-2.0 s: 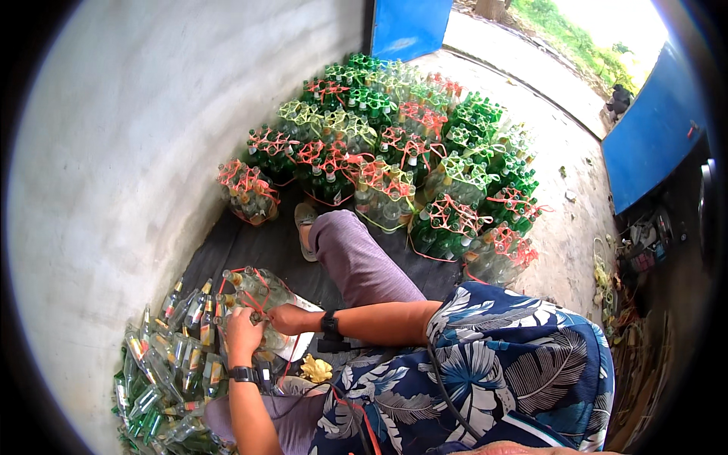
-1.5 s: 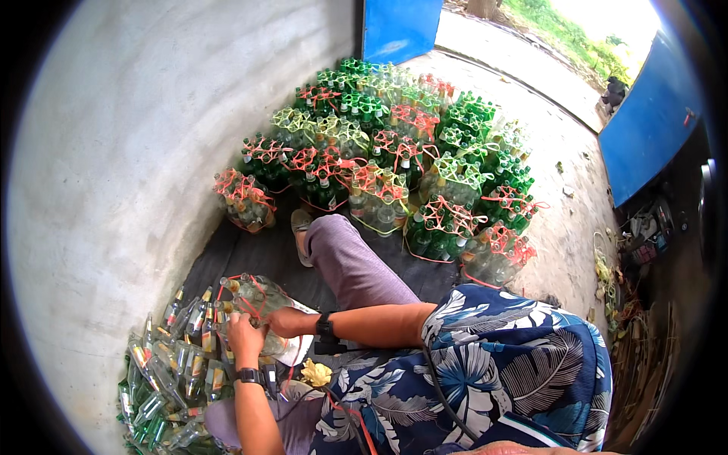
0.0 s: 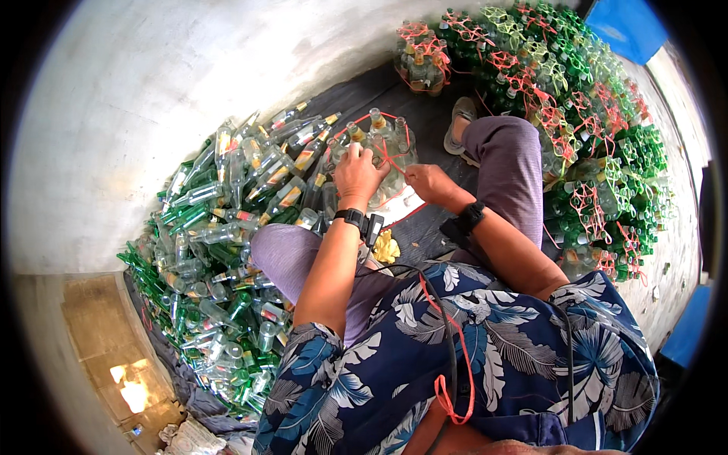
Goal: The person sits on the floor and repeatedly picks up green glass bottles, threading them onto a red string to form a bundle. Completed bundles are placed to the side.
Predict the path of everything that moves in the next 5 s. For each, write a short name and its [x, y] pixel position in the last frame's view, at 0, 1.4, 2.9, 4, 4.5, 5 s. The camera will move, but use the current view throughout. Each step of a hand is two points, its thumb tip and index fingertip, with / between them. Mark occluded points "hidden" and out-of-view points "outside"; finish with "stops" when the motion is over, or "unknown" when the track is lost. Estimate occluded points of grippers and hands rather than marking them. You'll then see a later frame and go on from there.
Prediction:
red plastic string: [395, 166] [359, 175] [404, 217] [420, 209] [418, 218] [416, 221]
left hand: [387, 162]/[369, 159] [285, 150]/[304, 149] [390, 222]/[394, 218] [374, 184]/[338, 178] [357, 171]/[333, 160] [380, 171]/[382, 163]
right hand: [408, 175]/[408, 180] [417, 169]/[415, 171] [422, 168]/[420, 171] [417, 171]/[415, 173] [410, 185]/[408, 189] [407, 187]/[407, 192]

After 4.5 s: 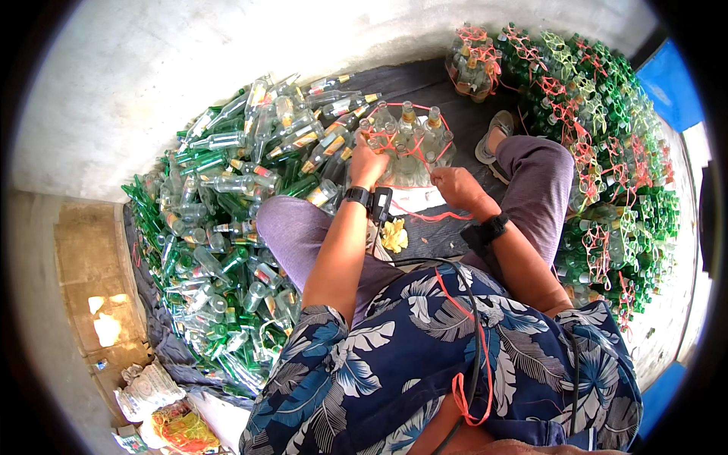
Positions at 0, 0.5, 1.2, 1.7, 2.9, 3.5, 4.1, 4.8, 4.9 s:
left hand: [389, 153]/[368, 136] [414, 158]/[418, 151] [438, 164]/[425, 145] [439, 161]/[427, 148] [427, 154]/[425, 153] [427, 156]/[425, 154] [409, 157]/[410, 145] [377, 142]/[367, 132] [372, 138]/[363, 125]
right hand: [438, 180]/[436, 183] [436, 180]/[434, 186] [434, 181]/[435, 185] [440, 186]/[441, 190] [453, 157]/[446, 159] [442, 156]/[440, 159] [440, 153]/[449, 158] [433, 160]/[435, 147] [425, 167]/[426, 153]

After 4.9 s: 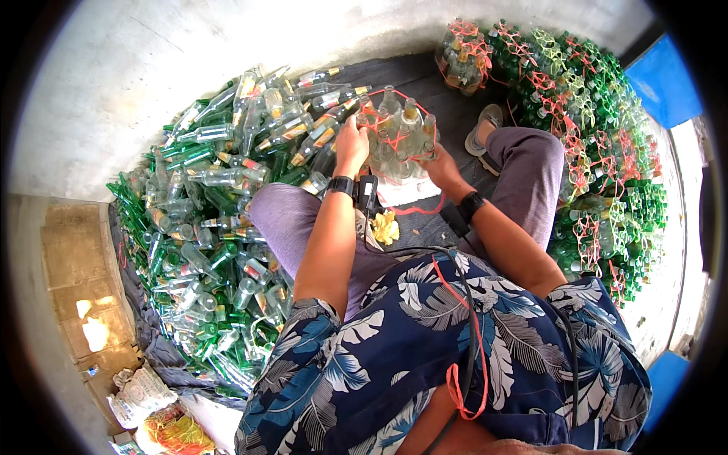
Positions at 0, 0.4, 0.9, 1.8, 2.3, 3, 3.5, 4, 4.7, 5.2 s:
red plastic string: [423, 210] [419, 208] [422, 208] [423, 209] [420, 209] [429, 199] [425, 197] [423, 194] [415, 191] [409, 186]
left hand: [365, 128]/[356, 116] [408, 144]/[409, 139] [414, 158]/[415, 158] [413, 161]/[410, 163] [417, 160]/[412, 161] [416, 150]/[413, 153] [398, 151]/[401, 149] [402, 142]/[401, 141] [399, 126]/[402, 126] [400, 122]/[402, 122]

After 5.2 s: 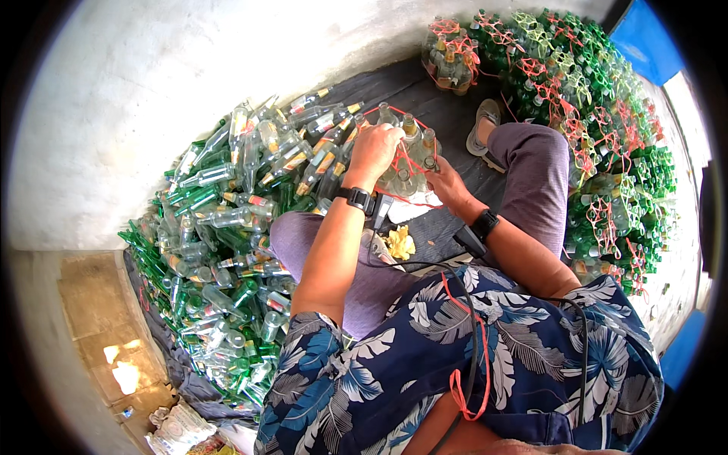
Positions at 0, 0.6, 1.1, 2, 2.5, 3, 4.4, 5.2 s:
red plastic string: [416, 204] [413, 204] [410, 202] [421, 204] [423, 205] [417, 209] [423, 193] [438, 196]
left hand: [397, 139]/[399, 139] [404, 139]/[405, 135] [401, 143]/[401, 138] [415, 176]/[416, 171] [413, 177]/[415, 166] [404, 180]/[409, 173] [414, 173]/[414, 172] [415, 174]/[415, 174]
right hand: [426, 173]/[420, 160] [421, 171]/[420, 159] [426, 176]/[421, 161] [430, 174]/[430, 172] [431, 179]/[429, 181] [426, 191]/[425, 195] [431, 160]/[434, 160] [438, 164]/[435, 165]

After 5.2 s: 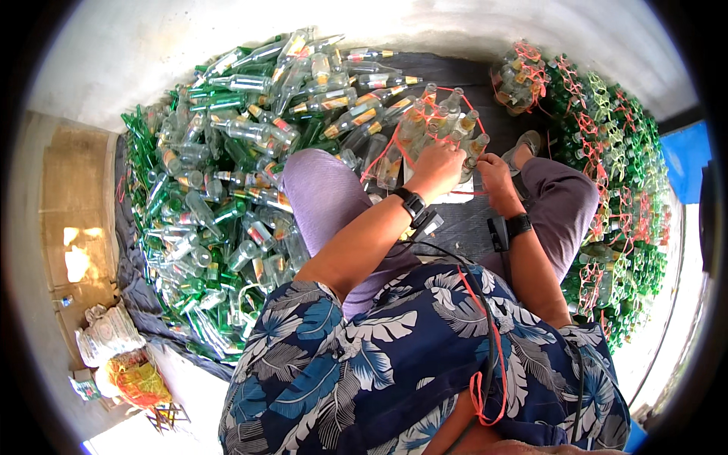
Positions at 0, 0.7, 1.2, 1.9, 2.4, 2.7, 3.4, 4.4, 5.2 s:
red plastic string: [466, 192] [465, 193] [461, 191] [457, 188] [457, 187] [452, 187] [441, 179] [404, 140] [393, 141]
left hand: [457, 162]/[455, 162] [457, 163]/[456, 164] [456, 161]/[457, 162] [440, 161]/[440, 140] [451, 161]/[418, 134] [451, 156]/[425, 132] [431, 154]/[419, 136] [398, 106]/[398, 105] [324, 79]/[327, 76]
right hand: [478, 163]/[474, 163] [473, 161]/[470, 160] [471, 160]/[467, 158] [465, 157]/[468, 138] [465, 154]/[465, 135] [465, 152]/[466, 134] [458, 166]/[464, 141] stops

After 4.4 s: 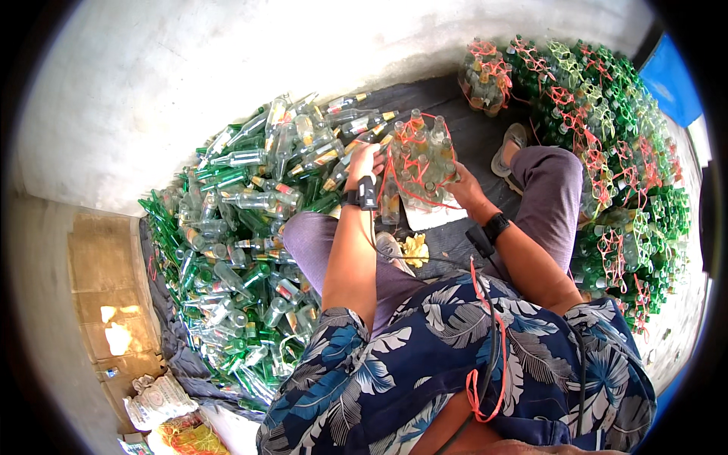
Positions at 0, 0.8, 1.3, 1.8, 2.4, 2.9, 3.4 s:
red plastic string: [390, 176] [376, 181] [427, 235] [437, 243] [442, 229] [444, 247] [452, 252]
left hand: [376, 147]/[376, 146] [300, 145]/[302, 141] [389, 205]/[382, 210] [436, 255]/[427, 251] [458, 251]/[455, 254] [435, 257]/[451, 249] [447, 184]/[446, 178]

